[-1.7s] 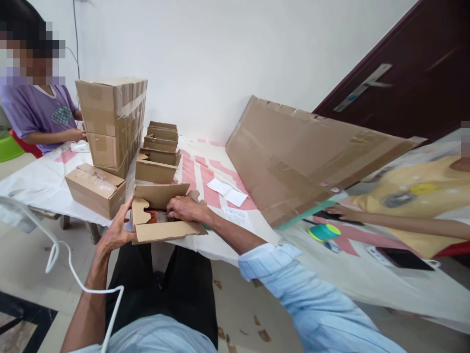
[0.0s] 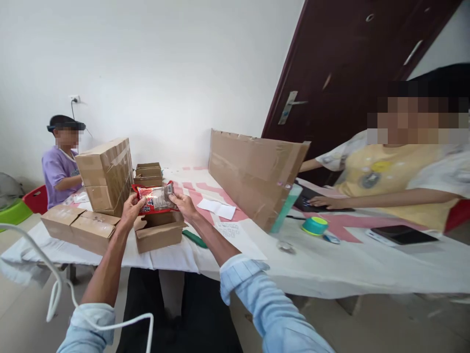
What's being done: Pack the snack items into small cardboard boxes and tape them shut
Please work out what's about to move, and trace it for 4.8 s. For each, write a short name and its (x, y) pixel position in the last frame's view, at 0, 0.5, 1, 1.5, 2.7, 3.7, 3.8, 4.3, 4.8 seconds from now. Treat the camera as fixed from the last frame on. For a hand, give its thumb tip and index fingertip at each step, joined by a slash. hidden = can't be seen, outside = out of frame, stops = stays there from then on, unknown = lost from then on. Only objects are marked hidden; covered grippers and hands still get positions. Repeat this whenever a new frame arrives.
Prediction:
small cardboard box: (159, 230) (159, 230) (159, 230) (159, 230) (167, 226) (175, 230) stops
red snack packet: (155, 198) (154, 205) (154, 194) (154, 184) (197, 184) (154, 207) (155, 206) (154, 202) (153, 195)
left hand: (147, 198)/(143, 196) (145, 203)/(143, 208) (139, 192)/(141, 198) (135, 181)/(137, 187) (157, 219)/(160, 209) unknown
right hand: (166, 194)/(167, 197) (164, 200)/(167, 201) (170, 191)/(169, 191) (173, 183)/(177, 187) (205, 190)/(206, 188) (163, 207)/(164, 211) (164, 208)/(165, 211) (197, 237)/(194, 236) (199, 243)/(195, 237)

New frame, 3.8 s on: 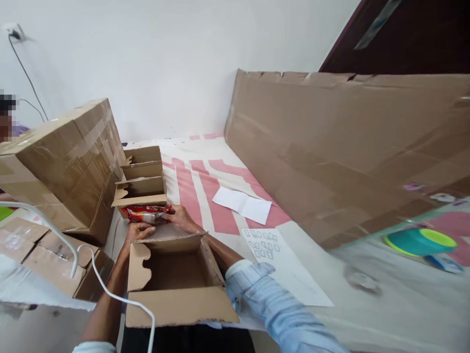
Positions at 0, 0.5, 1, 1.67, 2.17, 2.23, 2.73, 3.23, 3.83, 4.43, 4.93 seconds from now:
small cardboard box: (176, 280) (176, 280) (176, 280) (175, 279) (166, 274) (165, 274) (145, 228) (140, 202) stops
red snack packet: (147, 214) (146, 203) (143, 193) (143, 193) (143, 193) (143, 193) (143, 193) hidden hidden hidden hidden
green utility knife: (214, 285) (214, 285) (214, 285) (214, 285) (214, 285) (214, 285) (214, 285) (199, 252) (210, 262) (208, 268) (209, 275)
left hand: (155, 225)/(150, 229) (154, 207)/(153, 215) (149, 205)/(147, 203) (147, 325)/(137, 249) (145, 298)/(137, 246) (144, 296)/(138, 247) (142, 257)/(135, 250) (151, 221)/(148, 219) (175, 248)/(180, 239) unknown
right hand: (160, 214)/(163, 214) (208, 253)/(204, 251) (212, 263)/(204, 253) (218, 265)/(206, 254) (211, 276)/(206, 242) (207, 286)/(204, 240) (162, 241)/(171, 200) (192, 242)/(190, 231) (213, 262)/(212, 257) stops

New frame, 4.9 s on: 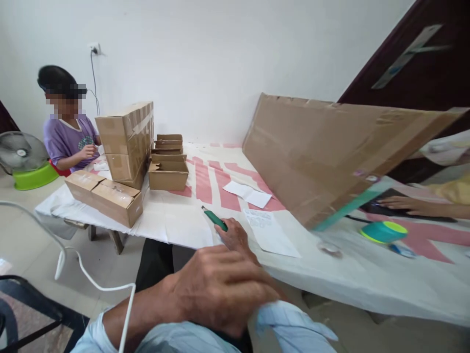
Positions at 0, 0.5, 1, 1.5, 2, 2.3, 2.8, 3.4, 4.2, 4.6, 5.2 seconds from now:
green utility knife: (215, 219) (216, 218) (215, 217) (215, 218) (215, 217) (218, 220) (223, 226) (224, 226) hidden hidden hidden
small taped cardboard box: (117, 201) (119, 200) (131, 204) (144, 208) (175, 215) (178, 217) (183, 216) (186, 215) (180, 217) (181, 218) (175, 217)
left hand: (260, 306)/(278, 314) (132, 212)/(120, 191) (145, 219)/(137, 200) (129, 199)/(124, 200) (156, 228)/(149, 200) (159, 232)/(150, 200) (167, 234)/(153, 202) (167, 229)/(155, 201) (148, 218)/(140, 198) (161, 237)/(154, 204) (173, 236)/(159, 201)
right hand: (217, 224)/(218, 223) (216, 224)/(217, 222) (216, 223)/(217, 221) (216, 223)/(216, 221) (217, 223)/(218, 221) (219, 225)/(219, 223) (219, 226)/(220, 225) (220, 224)/(219, 222) (205, 213)/(203, 205) (206, 214)/(204, 206) (176, 206)/(172, 207)

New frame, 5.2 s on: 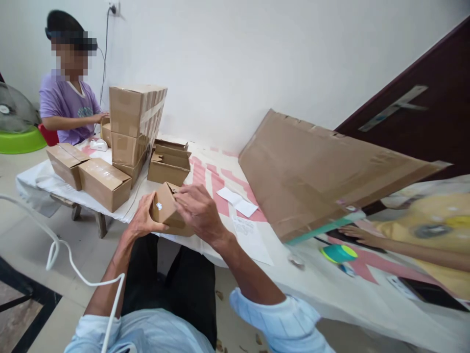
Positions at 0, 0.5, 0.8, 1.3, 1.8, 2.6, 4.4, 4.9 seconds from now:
small taped cardboard box: (173, 210) (175, 214) (176, 215) (179, 210) (165, 205) (162, 201) (164, 206) (169, 211)
left hand: (167, 229)/(158, 191) (178, 232)/(168, 193) (178, 231)/(168, 194) (165, 228)/(157, 193) (154, 216)/(144, 189) (151, 213)/(143, 189) (151, 217)/(145, 193) (151, 212)/(144, 187)
right hand: (179, 200)/(174, 200) (169, 206)/(167, 205) (170, 203)/(167, 204) (203, 188)/(201, 192) (263, 222)/(262, 225) (261, 228)/(257, 227) (256, 230)/(250, 228) (252, 225)/(246, 222)

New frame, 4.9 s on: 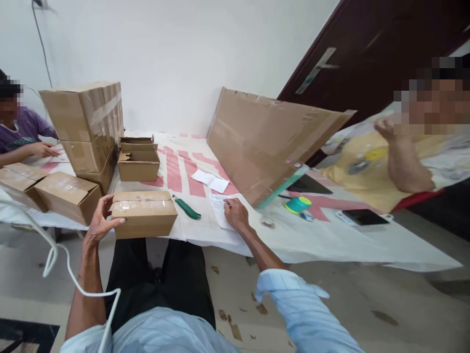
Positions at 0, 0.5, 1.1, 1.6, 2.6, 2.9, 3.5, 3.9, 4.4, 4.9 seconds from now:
green utility knife: (187, 209) (183, 207) (192, 205) (192, 205) (192, 205) (181, 204) (188, 185) (144, 197) (133, 198) (189, 185)
small taped cardboard box: (144, 214) (144, 215) (129, 210) (132, 209) (139, 211) (145, 214) (149, 218) stops
left hand: (124, 220)/(114, 196) (124, 222)/(114, 201) (96, 217)/(98, 201) (107, 224)/(113, 212) (113, 220)/(104, 200) (124, 223)/(114, 201) (127, 229)/(121, 203) (129, 230)/(123, 205) (129, 230)/(122, 205) (127, 229)/(120, 200)
right hand: (225, 204)/(220, 202) (182, 211)/(183, 210) (169, 208)/(165, 203) (160, 211)/(157, 204) (168, 203)/(162, 203) (178, 207)/(177, 205) (191, 191)/(189, 194) (143, 198)/(143, 201) (134, 198)/(140, 199) (186, 187)/(191, 189)

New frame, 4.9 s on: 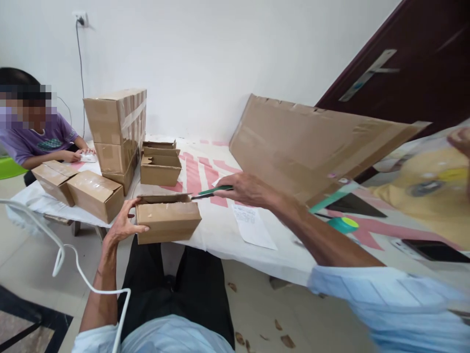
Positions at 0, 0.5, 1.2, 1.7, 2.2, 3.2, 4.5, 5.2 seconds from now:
green utility knife: (214, 190) (204, 214) hidden hidden (217, 224) stops
small taped cardboard box: (167, 220) (166, 213) (163, 213) (166, 213) (171, 215) (178, 214) stops
green can: hidden hidden (166, 214) (160, 214) (172, 185) (165, 155) (176, 124) (150, 152)
left hand: (148, 228)/(142, 199) (147, 229)/(139, 190) (148, 229)/(138, 190) (150, 232)/(140, 191) (152, 228)/(141, 188) (160, 176)/(130, 140) (180, 152)/(171, 124) (157, 170)/(144, 151)
right hand: (211, 192)/(216, 194) (198, 202)/(192, 200) (176, 215)/(172, 216) (164, 219)/(156, 215) (178, 187)/(173, 165) (195, 151)/(196, 134) (184, 148)/(174, 145) (193, 195)/(188, 196)

